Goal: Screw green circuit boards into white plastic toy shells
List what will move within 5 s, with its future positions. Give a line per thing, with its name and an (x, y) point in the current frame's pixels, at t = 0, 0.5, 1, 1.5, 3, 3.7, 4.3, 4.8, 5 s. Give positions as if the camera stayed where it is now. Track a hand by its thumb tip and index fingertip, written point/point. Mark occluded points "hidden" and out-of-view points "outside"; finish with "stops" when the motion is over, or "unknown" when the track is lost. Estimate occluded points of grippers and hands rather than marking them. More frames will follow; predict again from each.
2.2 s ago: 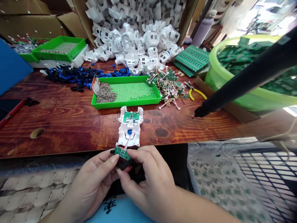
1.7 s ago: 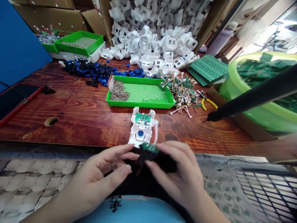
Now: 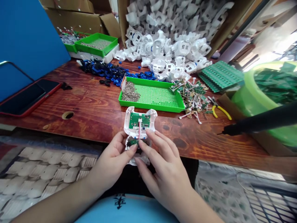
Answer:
white plastic toy shell with fitted circuit board: (139, 134) (139, 135) (141, 139) (139, 137) (139, 149) (134, 142) (136, 133) (158, 135) (165, 135)
small green circuit board on black bracket: (136, 144) (137, 147) (140, 152) (138, 148) (137, 157) (133, 152) (135, 139) (158, 138) (165, 139)
black electric screwdriver: (265, 120) (265, 120) (265, 120) (265, 120) (265, 120) (265, 120) (265, 120) outside outside
left hand: (138, 143)/(140, 131) (136, 148)/(136, 133) (136, 153)/(137, 141) (137, 147)/(134, 133) (136, 157)/(137, 136) (136, 150)/(134, 132) (142, 136)/(135, 119) (170, 139)/(166, 133) (176, 140)/(173, 132)
right hand: (143, 159)/(140, 142) (159, 155)/(163, 142) (148, 153)/(147, 153) (146, 155)/(146, 150) (143, 155)/(142, 155) (141, 154)/(137, 147) (226, 136)/(232, 131) (254, 94)/outside (262, 85)/(287, 75)

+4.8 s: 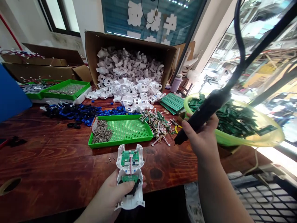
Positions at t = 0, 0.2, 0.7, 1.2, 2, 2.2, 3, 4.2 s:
white plastic toy shell with fitted circuit board: (130, 175) (138, 171) (134, 169) (135, 170) (131, 169) (132, 170) stops
small green circuit board on black bracket: (129, 180) (137, 177) (134, 176) (135, 175) (132, 173) (132, 173) stops
black electric screwdriver: (202, 116) (199, 116) (145, 100) (143, 101) (159, 102) (156, 108) (158, 113) (155, 118)
left hand: (138, 178)/(138, 170) (145, 176)/(145, 166) (143, 173)/(141, 165) (140, 173)/(141, 164) (139, 170)/(141, 166) (141, 171)/(141, 169) stops
right hand: (182, 124)/(202, 110) (182, 120)/(190, 113) (141, 101)/(143, 102) (137, 103)/(140, 105) (147, 102)/(148, 102) (146, 113)/(146, 114) (148, 115)/(147, 118) (148, 121)/(148, 126)

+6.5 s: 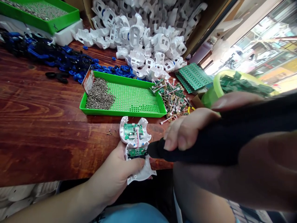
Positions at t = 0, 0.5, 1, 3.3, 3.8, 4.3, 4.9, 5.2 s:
black electric screwdriver: hidden hidden (257, 67) hidden hidden (208, 48) (212, 52) hidden
left hand: (152, 160)/(147, 141) (151, 160)/(147, 145) (150, 158)/(149, 144) (151, 159)/(145, 132) (151, 161)/(148, 145) (149, 154)/(144, 140) (151, 155)/(145, 141) (152, 158)/(150, 144)

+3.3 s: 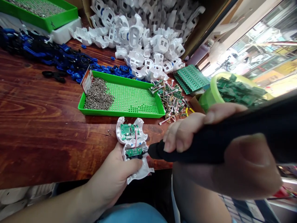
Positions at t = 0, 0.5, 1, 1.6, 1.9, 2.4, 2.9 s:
white plastic toy shell with fitted circuit board: (133, 147) (135, 148) (136, 147) (137, 148) (138, 149) (138, 150) (139, 152)
black electric screwdriver: hidden (252, 131) (207, 51) (211, 55) hidden hidden hidden
left hand: (150, 159)/(144, 133) (150, 161)/(148, 146) (149, 155)/(143, 141) (150, 156)/(145, 141) (151, 159)/(149, 145) (152, 159)/(147, 141) (152, 162)/(149, 141)

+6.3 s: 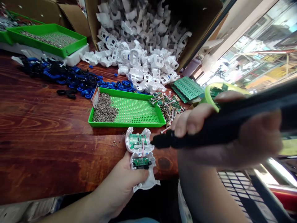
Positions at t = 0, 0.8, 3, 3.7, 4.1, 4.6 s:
white plastic toy shell with fitted circuit board: (141, 157) (142, 157) (143, 167) outside outside outside
small green circuit board on black bracket: (141, 162) (141, 161) (144, 174) outside outside outside
black electric screwdriver: (232, 123) (181, 70) hidden outside stops
left hand: (156, 172)/(154, 155) (155, 172)/(151, 153) (155, 179)/(149, 161) outside/(149, 203) outside/(150, 189) outside/(161, 212)
right hand: (244, 99)/(216, 100) (161, 77)/(165, 78) unknown

